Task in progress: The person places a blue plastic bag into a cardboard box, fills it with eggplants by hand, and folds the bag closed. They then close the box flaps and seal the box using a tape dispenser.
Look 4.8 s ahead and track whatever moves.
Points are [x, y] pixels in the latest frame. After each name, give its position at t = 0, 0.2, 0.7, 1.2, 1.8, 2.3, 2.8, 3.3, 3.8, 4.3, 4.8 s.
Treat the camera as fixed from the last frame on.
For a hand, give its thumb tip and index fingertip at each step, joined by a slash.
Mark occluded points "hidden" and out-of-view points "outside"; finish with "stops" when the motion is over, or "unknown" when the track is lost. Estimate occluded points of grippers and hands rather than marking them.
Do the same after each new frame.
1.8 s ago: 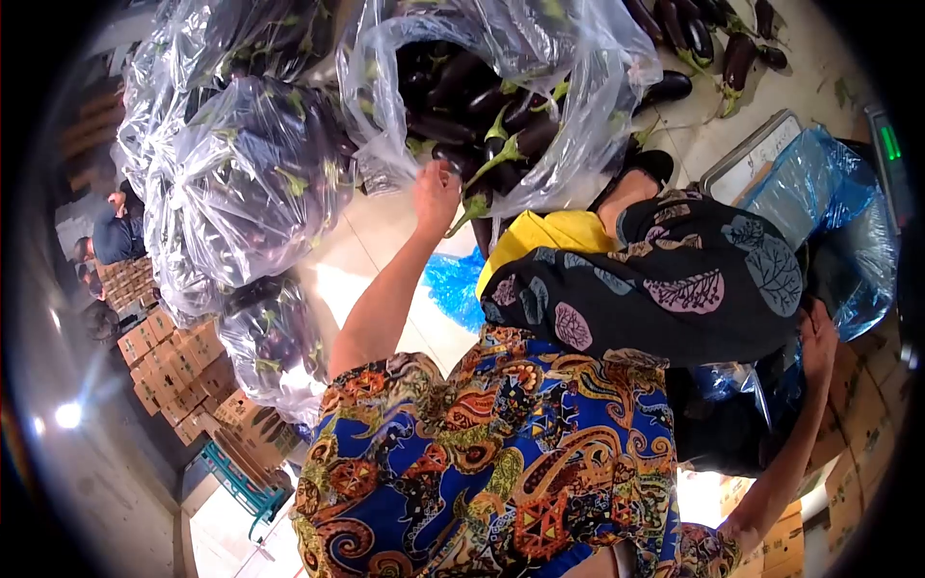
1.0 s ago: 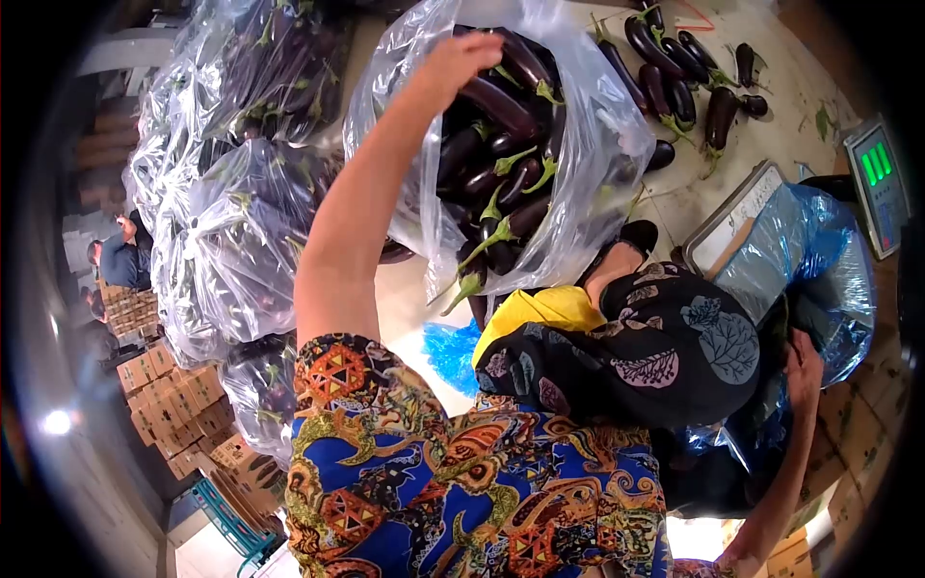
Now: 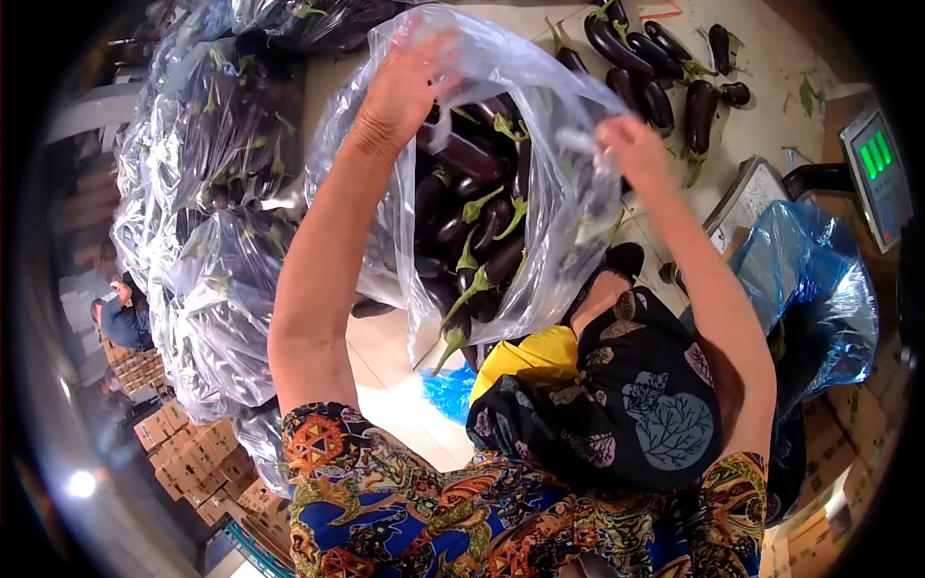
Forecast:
open clear plastic bag of eggplants: [470, 173] [499, 155] [518, 142] [479, 192] [633, 209] stops
large curved eggplant: [464, 153] [464, 153] [471, 154] [439, 215] [815, 346] [793, 295] [804, 319] [811, 301] [803, 301] [798, 302] [794, 293]
left hand: [421, 38]/[433, 25] [461, 99]/[478, 75] [462, 99]/[470, 72] [401, 278]/[376, 219] [794, 357]/[831, 325] [782, 299]/[800, 277] [791, 317]/[819, 298] [805, 329]/[832, 298] [797, 319]/[810, 285] [782, 302]/[797, 279] [773, 286]/[793, 268]
right hand: [598, 134]/[600, 130] [640, 21]/outside [632, 23]/[623, 1] [658, 150]/[656, 126] [825, 340]/[831, 319] [811, 345]/[828, 321] [813, 341]/[830, 317] [809, 337]/[812, 329] [805, 319]/[809, 315] [809, 336]/[810, 328] [772, 344]/[771, 337]

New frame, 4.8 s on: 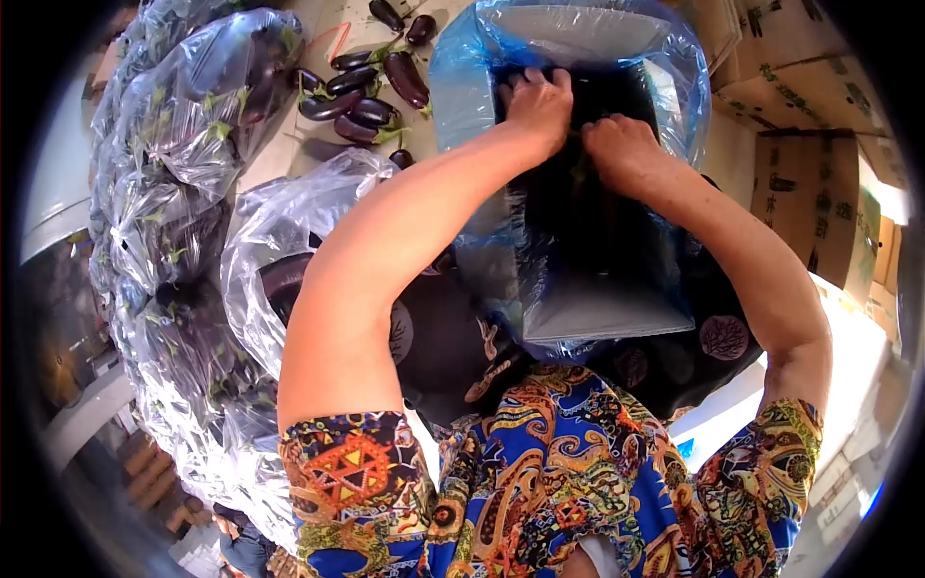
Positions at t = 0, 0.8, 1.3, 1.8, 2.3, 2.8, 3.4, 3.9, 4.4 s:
open clear plastic bag of eggplants: [289, 253] [289, 253] [289, 253] [289, 253] [289, 253] [324, 256] [329, 260] [319, 265] [321, 301]
large curved eggplant: [581, 92] [587, 105] [570, 116] [568, 114] [566, 113] [564, 112] [574, 101] [574, 107] hidden
left hand: [552, 114]/[550, 79] [541, 127]/[547, 106] [336, 254]/[338, 241] [367, 320]/[371, 312] [307, 344]/[304, 338] [374, 299]/[372, 290] [374, 303]/[373, 298] [373, 308]/[373, 304] [258, 370]/[254, 365]
right hand: [600, 154]/[597, 150] [611, 167]/[610, 167] [622, 141]/[607, 117] [612, 101]/[613, 79] [615, 108]/[602, 83] [600, 113]/[590, 78] [609, 119]/[615, 102] [615, 123]/[620, 122] [604, 109]/[624, 101]

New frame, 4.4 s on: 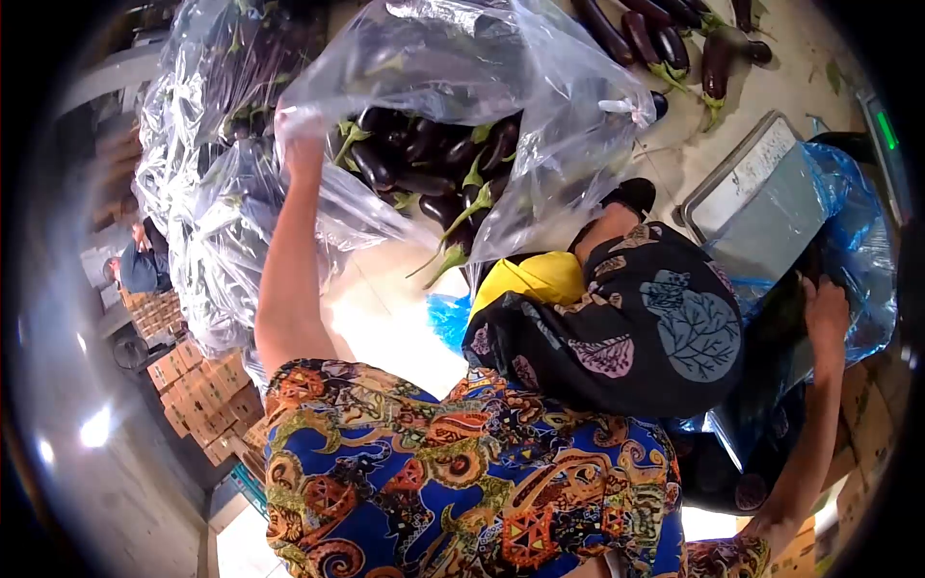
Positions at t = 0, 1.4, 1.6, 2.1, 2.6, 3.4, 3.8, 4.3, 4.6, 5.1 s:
open clear plastic bag of eggplants: [462, 123] [482, 118] stops
thick straight eggplant: hidden [835, 272] [844, 319] [804, 246] hidden hidden [820, 261] stops
glossy eggplant with thick stem: [422, 182] [422, 182] [422, 182] [422, 182] [422, 182] [807, 333] [805, 265] [805, 264] [812, 273] [812, 273]
left hand: [322, 128]/[320, 119] [825, 317]/[791, 289] [838, 357]/[819, 323] [428, 150]/[433, 146] [388, 148]/[358, 160] [827, 302]/[858, 360] [711, 188]/[720, 171] [478, 187]/[483, 177] [370, 157]/[366, 145] [411, 197]/[412, 169]
right hand: [812, 278]/[820, 287] [864, 355]/[853, 290] [875, 341]/[852, 304] [784, 233]/[794, 220] [813, 245]/[827, 242] [843, 367]/[826, 318] [781, 278]/[811, 272] [792, 278]/[817, 270] [810, 294]/[826, 285] [805, 316]/[811, 292]

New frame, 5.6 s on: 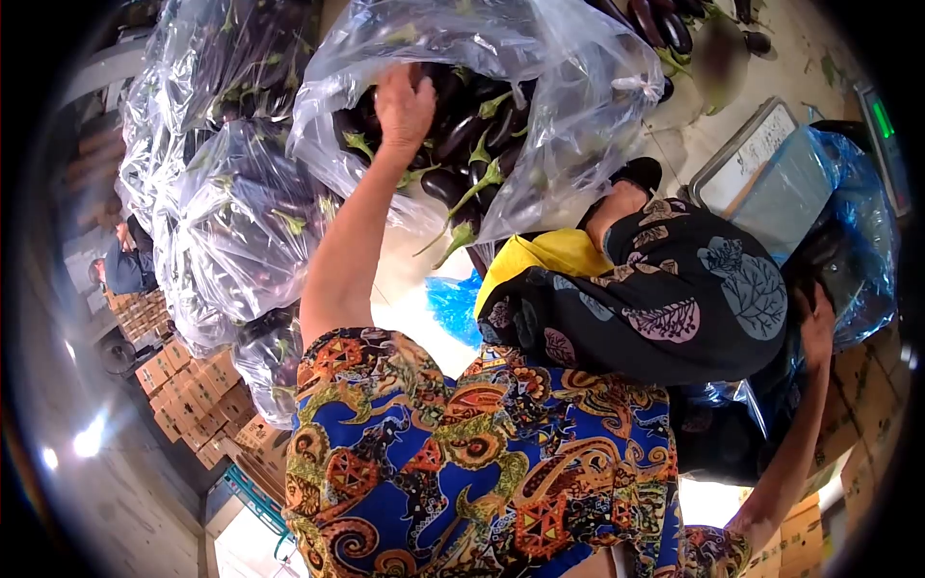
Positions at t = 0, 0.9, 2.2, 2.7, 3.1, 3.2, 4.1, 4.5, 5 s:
curved eggplant with scar near stem: hidden [472, 136] [875, 290] [824, 292] [780, 306] [778, 297] [840, 335] [796, 324] [772, 296]
left hand: [427, 79]/[415, 66] [516, 144]/[495, 117] unknown
right hand: [807, 299]/[811, 278] [803, 286]/[811, 274] [882, 353]/[866, 292] [829, 348]/[804, 330] [782, 343]/[787, 343] [773, 341]/[779, 338] [782, 336]/[794, 311] [793, 350]/[798, 333] [800, 354]/[799, 347]

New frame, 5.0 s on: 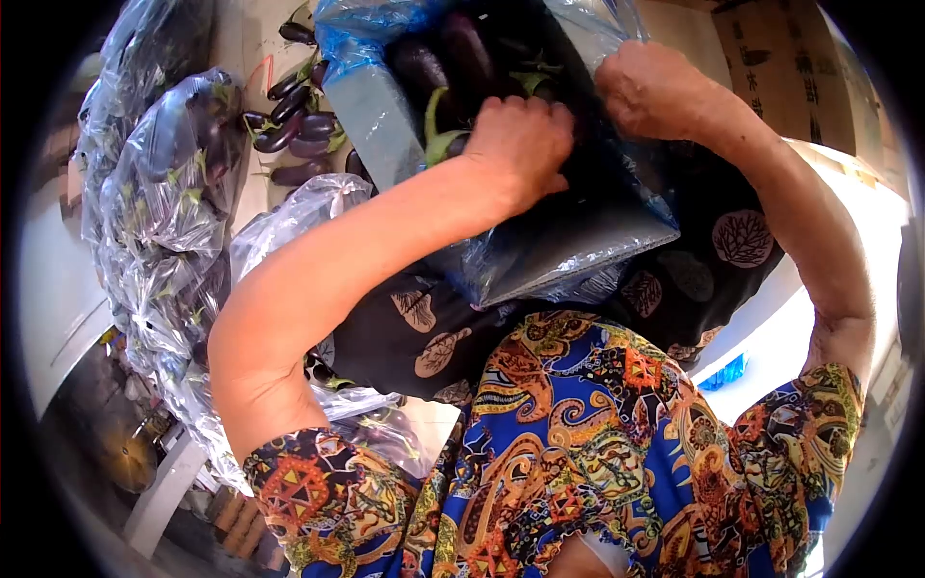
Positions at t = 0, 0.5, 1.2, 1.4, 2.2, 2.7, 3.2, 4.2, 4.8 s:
curved eggplant with scar near stem: [509, 149] [549, 183] [540, 195] [540, 195] hidden hidden hidden hidden hidden
eggplant with very long stem: hidden hidden hidden hidden [394, 306] [377, 316] [340, 312] [548, 36] [540, 8]
left hand: [556, 182]/[551, 119] [526, 216]/[550, 163] [532, 178]/[557, 137] [442, 91]/[448, 55] [388, 325]/[360, 325] [380, 366]/[389, 351] [352, 377]/[366, 350] [439, 375]/[473, 307] [543, 280]/[513, 182]
right hand: [625, 95]/[622, 90] [606, 99]/[606, 88] [588, 102]/[598, 88] [561, 117]/[570, 101] [544, 138]/[530, 127] [545, 142]/[540, 126] [546, 147]/[543, 128] [500, 33]/outside outside

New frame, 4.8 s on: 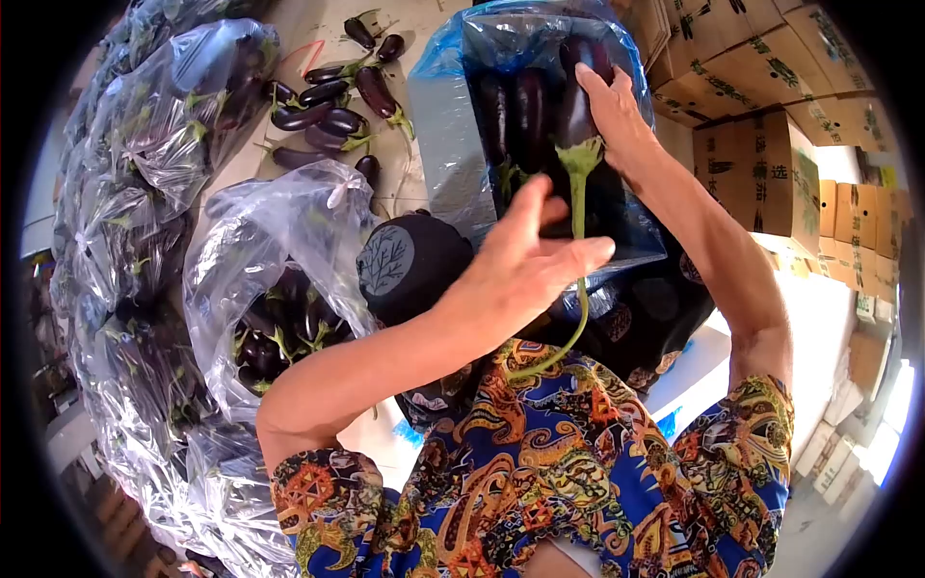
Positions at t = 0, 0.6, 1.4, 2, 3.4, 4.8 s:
eggplant with very long stem: [581, 94] [567, 120] [578, 103] [568, 93] [535, 103] [535, 103]
slender dark eggplant: hidden hidden hidden hidden [308, 325] [335, 341]
left hand: [599, 244]/[567, 191] [527, 235]/[530, 238] [602, 233]/[597, 202] [557, 188]/[565, 161] [364, 339]/[351, 321] [316, 319]/[309, 307]
right hand: [577, 71]/[595, 73] [564, 117]/[591, 75] [599, 116]/[599, 83] [605, 149]/[594, 109] [580, 150]/[567, 132] [579, 156]/[574, 136]

